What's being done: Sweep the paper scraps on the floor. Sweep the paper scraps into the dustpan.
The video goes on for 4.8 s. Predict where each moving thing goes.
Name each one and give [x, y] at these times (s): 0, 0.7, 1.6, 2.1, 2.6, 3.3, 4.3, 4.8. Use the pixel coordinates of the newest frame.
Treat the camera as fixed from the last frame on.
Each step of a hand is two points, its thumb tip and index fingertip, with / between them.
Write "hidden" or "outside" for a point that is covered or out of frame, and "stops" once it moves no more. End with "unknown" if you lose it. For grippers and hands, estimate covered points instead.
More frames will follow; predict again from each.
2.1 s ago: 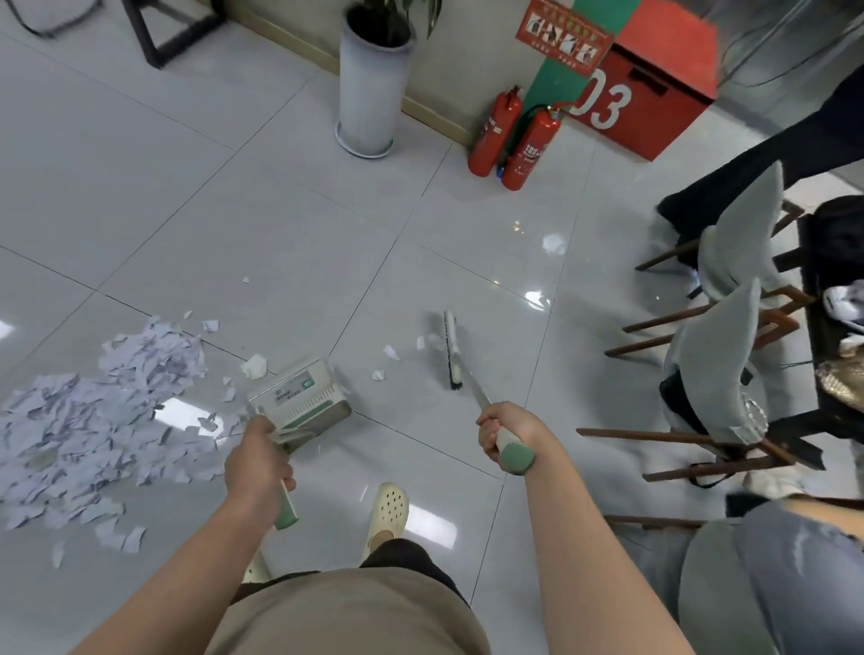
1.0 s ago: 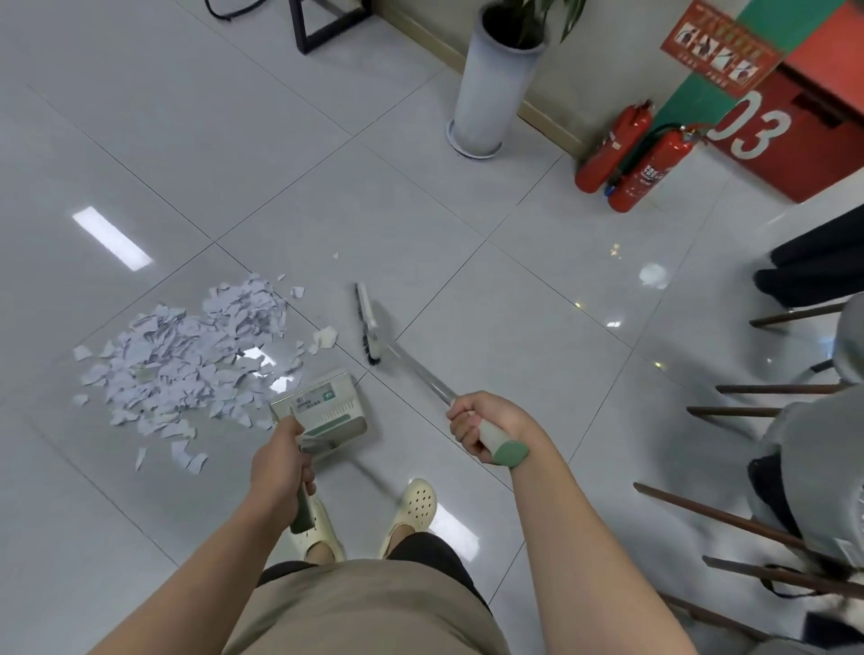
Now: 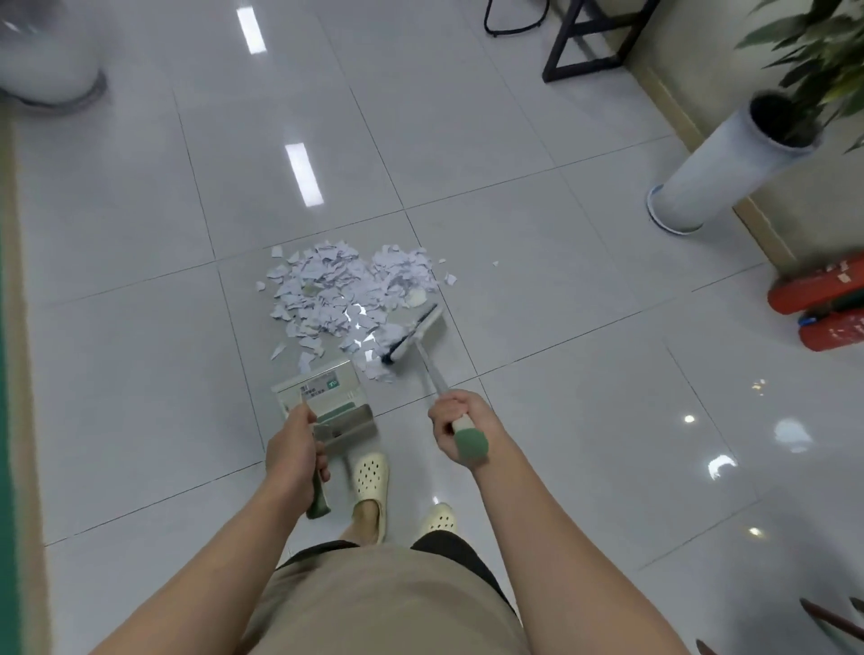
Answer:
white and green broom: [431, 367] [478, 484] [232, 369] [207, 369] [298, 261] [273, 162] [290, 173] [253, 221]
long-handled white and green dustpan: [324, 401] [302, 443] [96, 426] [85, 408] [174, 349] [163, 245] [154, 200] [166, 195]
bunch of white paper scraps: [335, 290] [335, 290] [335, 290] [335, 290] [326, 264] [301, 254] [301, 254] [258, 258]
pile of white paper scraps: [385, 294] [384, 319] [226, 292] [277, 256] [338, 245] [333, 259] stops
left hand: [314, 418]/[316, 429] [283, 466]/[285, 478] [105, 446]/[105, 457] [87, 439]/[91, 452] [145, 387]/[153, 400] [134, 235]/[128, 254] [122, 193]/[102, 203] [162, 184]/[141, 191]
right hand: [434, 406]/[455, 406] [395, 483]/[409, 476] [230, 420]/[258, 413] [263, 398]/[270, 383] [345, 297]/[352, 289] [301, 207]/[304, 211] [296, 196]/[306, 208] [278, 252]/[285, 263]

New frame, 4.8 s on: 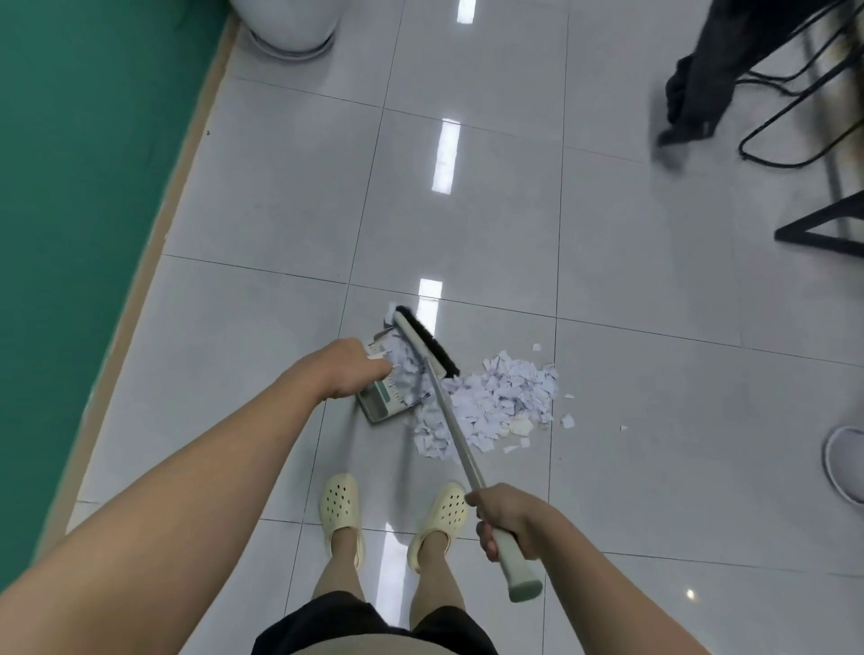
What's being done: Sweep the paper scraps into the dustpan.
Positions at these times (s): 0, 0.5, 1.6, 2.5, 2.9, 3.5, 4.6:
white and green broom: [455, 429] [502, 449] [544, 517] [603, 509] [642, 499] [721, 324] outside
long-handled white and green dustpan: [385, 389] [371, 393] [389, 434] [390, 456] [416, 471] [557, 292] outside
bunch of white paper scraps: [405, 358] [408, 378] [420, 402] [386, 393] [393, 411] [482, 247] [455, 46]
pile of white paper scraps: [493, 402] [493, 402] [480, 433] [494, 439] [494, 439] [494, 439] hidden
left hand: [385, 366]/[362, 378] [363, 390]/[342, 400] [343, 498]/[328, 499] outside outside [435, 510]/[419, 520] [472, 55]/[455, 68]
right hand: [472, 505]/[473, 522] [531, 532]/[556, 573] [589, 640]/outside [633, 606]/[635, 611] [677, 603]/[686, 601] [742, 529]/[748, 498] [575, 73]/[580, 89]

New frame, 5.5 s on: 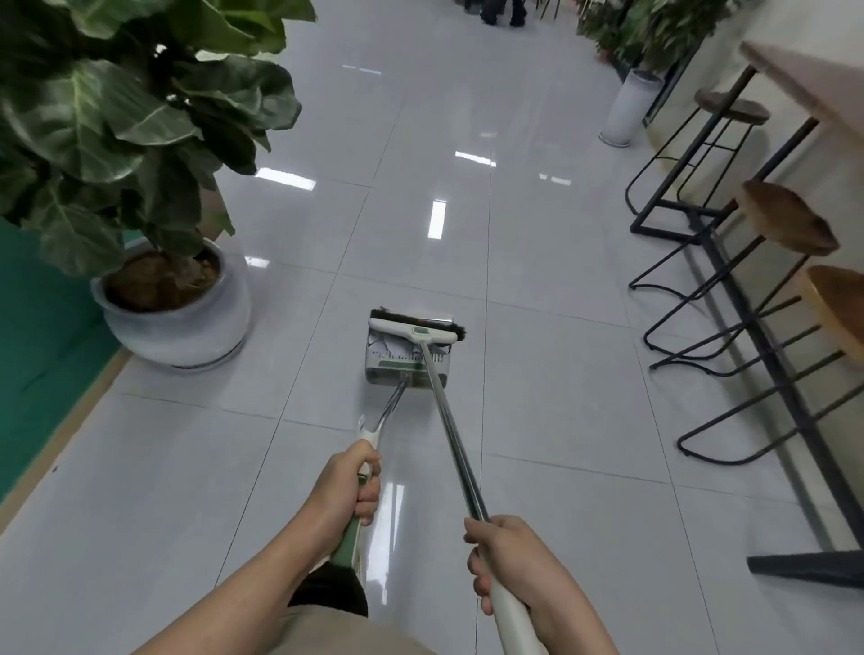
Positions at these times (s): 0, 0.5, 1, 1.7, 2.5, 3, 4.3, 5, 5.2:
white and green broom: [456, 446] [448, 225] [472, 111] [434, 28] outside outside outside outside outside
long-handled white and green dustpan: [405, 362] [419, 187] [445, 93] [413, 15] outside outside outside outside outside
bunch of white paper scraps: [396, 347] [415, 179] [441, 88] [410, 11] outside outside outside outside outside
left hand: [380, 456]/[371, 472] [404, 242]/[397, 246] [434, 130]/[435, 130] [415, 42]/[409, 37] outside outside outside outside outside
right hand: [466, 532]/[465, 547] [452, 264]/[448, 269] [478, 131]/[476, 134] [437, 38]/[434, 41] outside outside outside outside outside

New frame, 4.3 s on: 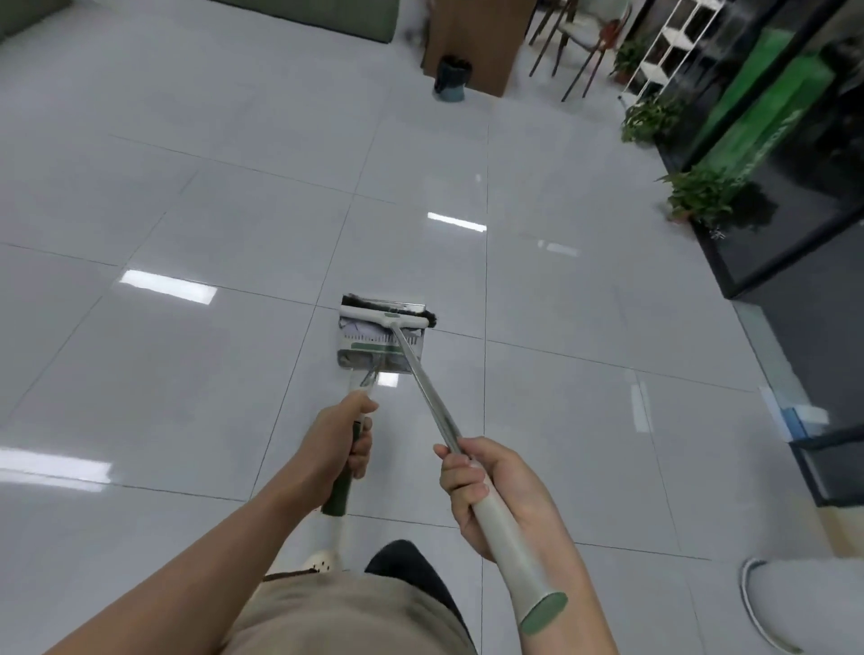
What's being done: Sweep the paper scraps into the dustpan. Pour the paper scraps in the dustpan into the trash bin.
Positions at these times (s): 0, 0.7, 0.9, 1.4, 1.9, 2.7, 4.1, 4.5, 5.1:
white and green broom: [440, 412] [520, 110] [509, 66] [505, 6] outside outside outside outside outside
long-handled white and green dustpan: [377, 343] [476, 100] [470, 66] outside outside outside outside outside outside
bunch of white paper scraps: [367, 331] [460, 119] [455, 87] [467, 18] hidden hidden hidden hidden hidden
left hand: [375, 407]/[367, 427] [468, 128]/[466, 135] [469, 87]/[464, 98] [473, 16]/[469, 19] outside outside outside outside outside
right hand: [453, 446]/[441, 451] [528, 121]/[524, 126] [522, 63]/[510, 88] [508, 10]/[505, 17] outside outside outside outside outside

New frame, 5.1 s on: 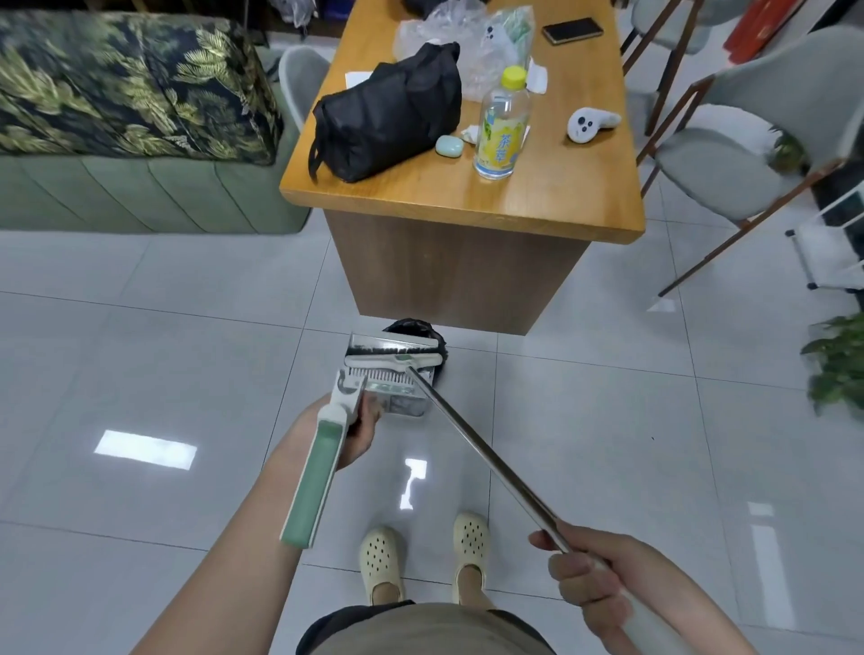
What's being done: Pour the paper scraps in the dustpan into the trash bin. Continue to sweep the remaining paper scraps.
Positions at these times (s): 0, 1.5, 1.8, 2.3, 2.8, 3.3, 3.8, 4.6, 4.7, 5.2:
white and green broom: [499, 466] hidden hidden hidden hidden hidden hidden [564, 461] [543, 465] outside
long-handled white and green dustpan: [386, 382] [401, 340] [406, 335] [400, 318] [393, 312] [389, 302] [375, 301] [344, 374] [334, 384] outside
bunch of white paper scraps: hidden [394, 338] [404, 340] [394, 334] [403, 353] [411, 364] stops
left hand: [372, 383]/[369, 388] [437, 516]/[447, 512] [441, 520]/[446, 517] [425, 525]/[426, 516] [412, 536]/[411, 523] [404, 527]/[403, 518] [402, 533]/[403, 533] [403, 581]/[399, 585] [399, 588]/[385, 604] outside

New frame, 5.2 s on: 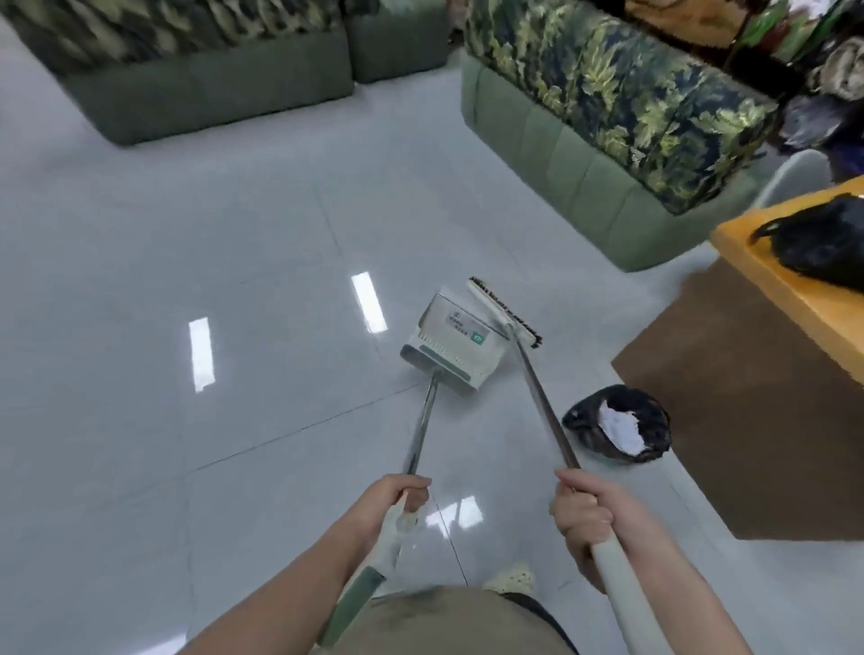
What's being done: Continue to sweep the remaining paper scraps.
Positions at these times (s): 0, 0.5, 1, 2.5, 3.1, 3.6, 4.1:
white and green broom: [551, 421] [153, 475] outside outside hidden hidden hidden
long-handled white and green dustpan: [454, 342] [76, 500] outside outside hidden hidden hidden
left hand: [429, 488]/[401, 498] [174, 603]/[147, 640] outside outside unknown
right hand: [569, 485]/[592, 492] [176, 515]/[227, 490] outside outside unknown

